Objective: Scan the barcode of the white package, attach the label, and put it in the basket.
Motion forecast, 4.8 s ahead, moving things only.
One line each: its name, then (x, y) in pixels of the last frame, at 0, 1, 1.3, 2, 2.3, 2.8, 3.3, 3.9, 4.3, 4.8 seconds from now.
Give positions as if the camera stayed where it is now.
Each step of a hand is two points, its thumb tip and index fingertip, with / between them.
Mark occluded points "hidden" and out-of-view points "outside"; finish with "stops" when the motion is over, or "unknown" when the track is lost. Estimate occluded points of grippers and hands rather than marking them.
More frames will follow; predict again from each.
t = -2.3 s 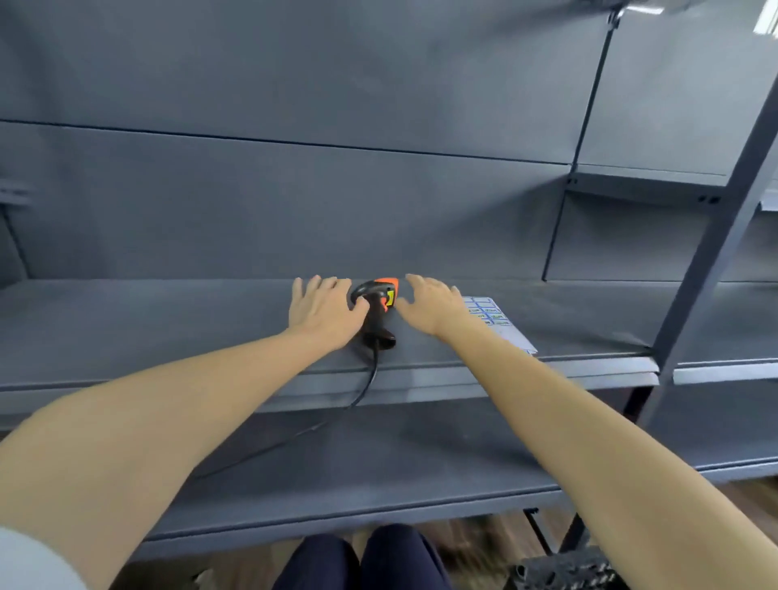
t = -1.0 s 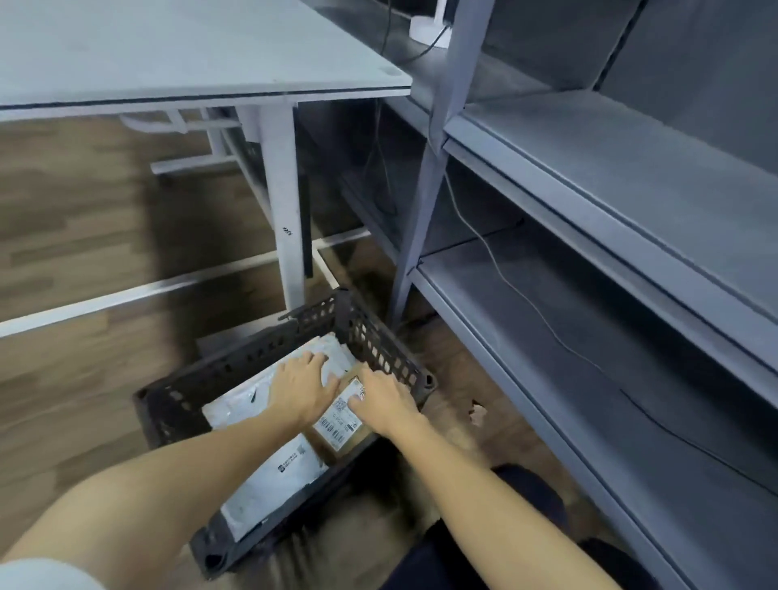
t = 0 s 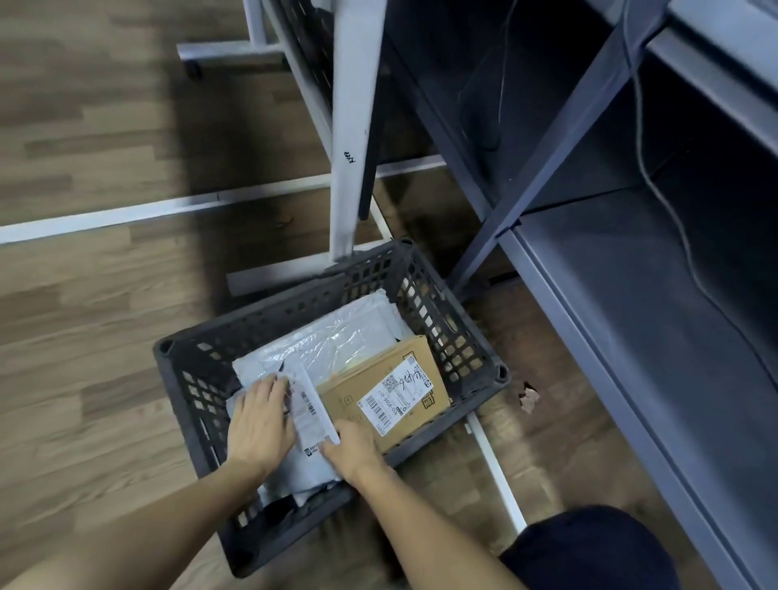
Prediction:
white plastic mailer package: (289, 435) (441, 349) outside hidden hidden hidden hidden hidden hidden hidden
left hand: (284, 415)/(284, 381) (349, 309)/(342, 296) (568, 199)/(529, 169) unknown
right hand: (321, 443)/(327, 434) (491, 339)/(467, 327) outside unknown

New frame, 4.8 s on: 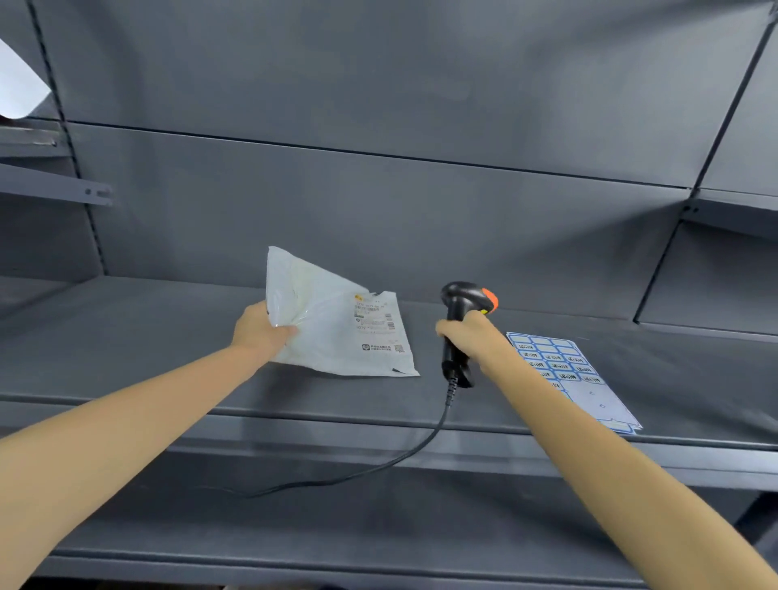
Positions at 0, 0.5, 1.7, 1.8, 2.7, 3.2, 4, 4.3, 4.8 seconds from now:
white plastic mailer package: (337, 324) (339, 341) (331, 366) stops
black and orange barcode scanner: (461, 326) (461, 342) (459, 349) stops
sheet of handwritten blue-bordered labels: (574, 380) (574, 380) (574, 380) (567, 380) (429, 309) (376, 321) (368, 323) (366, 325) (314, 308)
small blue-bordered label sticker: hidden hidden hidden hidden (450, 280) (402, 298) (394, 304) (390, 304) (408, 304)
left hand: (292, 327)/(291, 314) (297, 351)/(289, 337) (344, 379)/(336, 354) (343, 380)/(335, 353) (393, 272)/(401, 287) (354, 293)/(351, 283) (361, 305)/(356, 285) (356, 304)/(350, 287) (312, 296)/(294, 273)
right hand: (439, 329)/(451, 336) (438, 355)/(466, 342) (571, 379)/(595, 384) (568, 376)/(597, 380) (426, 294)/(435, 282) (396, 312)/(403, 283) (400, 305)/(396, 298) (396, 304)/(394, 300) (412, 303)/(414, 299)

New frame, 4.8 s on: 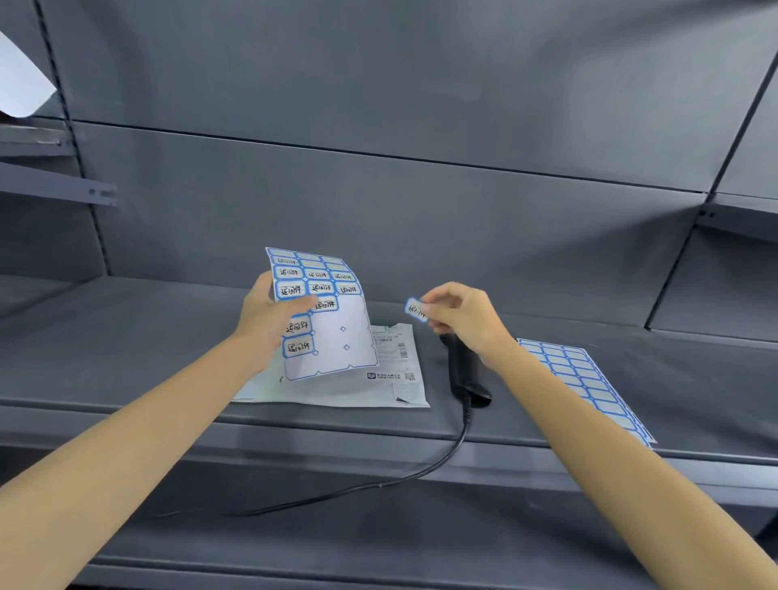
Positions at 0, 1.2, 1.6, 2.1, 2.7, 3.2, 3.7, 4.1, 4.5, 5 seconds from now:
white plastic mailer package: (334, 377) (334, 377) (334, 377) (334, 377) (334, 377) (332, 368) (327, 355) (372, 323) (571, 376) outside
sheet of handwritten blue-bordered labels: (321, 314) (313, 325) (316, 326) (342, 320) (567, 347) (589, 403) stops
small blue-bordered label sticker: (417, 310) (397, 366) (397, 368) (398, 366) (398, 366) (397, 361) (392, 363) (442, 313) (633, 378) outside
left hand: (318, 301)/(300, 277) (306, 312)/(289, 286) (309, 315)/(293, 289) (333, 304)/(315, 278) (284, 352)/(249, 331) (291, 375)/(257, 360) (284, 347)/(288, 312) (318, 327)/(313, 289) (485, 354)/(481, 311) (700, 539)/(694, 482)
right hand: (421, 309)/(423, 305) (405, 361)/(398, 356) (428, 366)/(388, 366) (405, 294)/(392, 313) (589, 344)/(581, 334) (590, 366)/(605, 356) (486, 319)/(492, 294) (499, 319)/(503, 281) (697, 377)/(703, 331) outside

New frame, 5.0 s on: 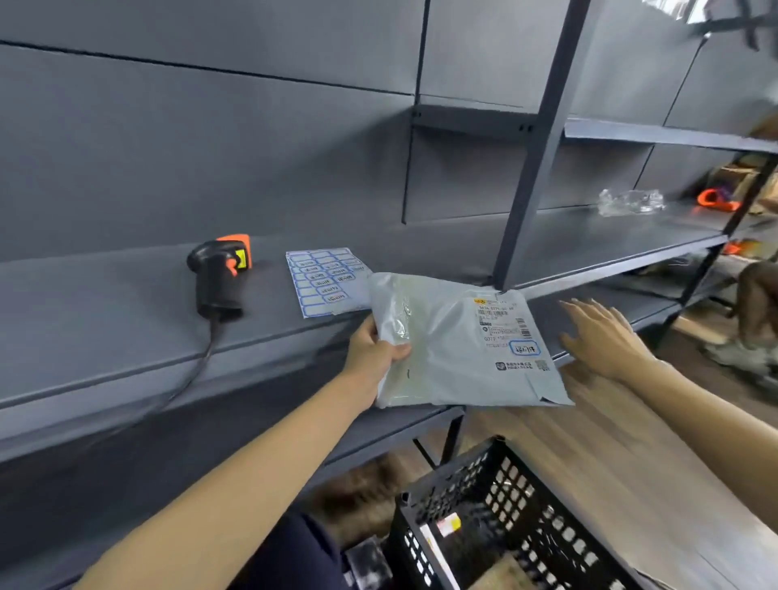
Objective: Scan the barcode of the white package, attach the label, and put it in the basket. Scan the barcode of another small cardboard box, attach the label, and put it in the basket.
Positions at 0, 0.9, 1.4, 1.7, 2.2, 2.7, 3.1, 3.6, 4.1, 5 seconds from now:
white plastic mailer package: (459, 343) (513, 485) (544, 570) outside outside outside outside hidden hidden hidden
small blue-bordered label sticker: (524, 348) (560, 516) hidden hidden hidden outside hidden hidden hidden hidden
left hand: (408, 353)/(401, 316) (474, 488)/(458, 457) (494, 516)/(481, 482) (485, 515)/(478, 483) (476, 510)/(471, 481) (464, 485)/(458, 462) (459, 373)/(457, 349) (207, 270)/(200, 264) outside outside
right hand: (558, 335)/(560, 297) (550, 474)/(531, 482) outside outside outside (540, 519)/(542, 505) (507, 343)/(510, 329) (278, 260)/(294, 243) outside outside

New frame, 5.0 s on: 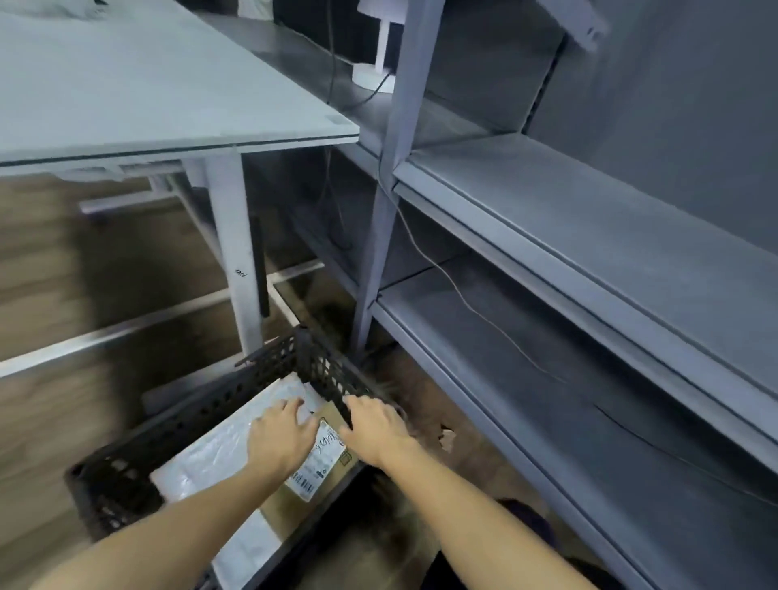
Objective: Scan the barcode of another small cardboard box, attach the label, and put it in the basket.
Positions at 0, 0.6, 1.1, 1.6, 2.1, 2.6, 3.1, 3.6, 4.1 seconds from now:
small brown cardboard box: (311, 468) (311, 468) (308, 464) (298, 419) (336, 371) (547, 194) outside outside outside
left hand: (312, 411)/(300, 397) (286, 468)/(266, 459) (296, 464)/(269, 450) (290, 416)/(280, 381) (327, 341)/(339, 302) (476, 152)/(433, 120) outside outside outside
right hand: (344, 421)/(349, 404) (321, 463)/(326, 448) (324, 453)/(330, 442) (341, 406)/(354, 368) (363, 369)/(380, 322) (601, 216)/(599, 227) outside outside outside

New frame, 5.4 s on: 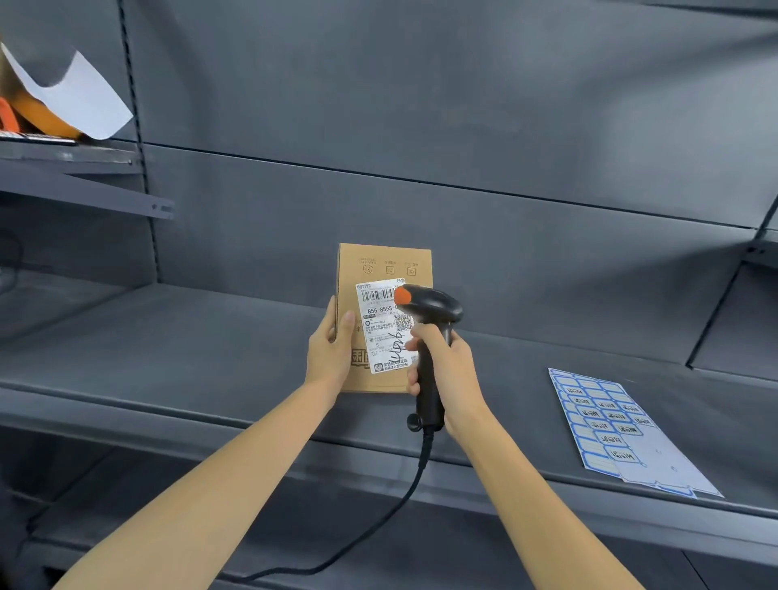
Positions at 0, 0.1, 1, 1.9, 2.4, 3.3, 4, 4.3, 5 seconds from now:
black and orange barcode scanner: (429, 347) (439, 346) (482, 376) (496, 379) stops
sheet of handwritten blue-bordered labels: (628, 432) (628, 432) (628, 432) (632, 434) (621, 434) (561, 320) (394, 310) (389, 308) (396, 308)
small brown cardboard box: (383, 319) (384, 318) (385, 338) (391, 384) stops
left hand: (350, 311)/(342, 292) (350, 310)/(341, 294) (344, 316)/(345, 311) (354, 341)/(339, 356) (358, 343)/(341, 356) (391, 305)/(369, 296) (391, 303)/(386, 298) (393, 305)/(384, 299) (401, 310)/(389, 302)
right hand: (410, 330)/(410, 336) (420, 326)/(421, 331) (459, 375)/(489, 377) (611, 434)/(652, 438) (622, 439)/(653, 439) (572, 323)/(570, 316) (419, 310)/(426, 297) (407, 323)/(412, 307) (414, 325)/(418, 324)

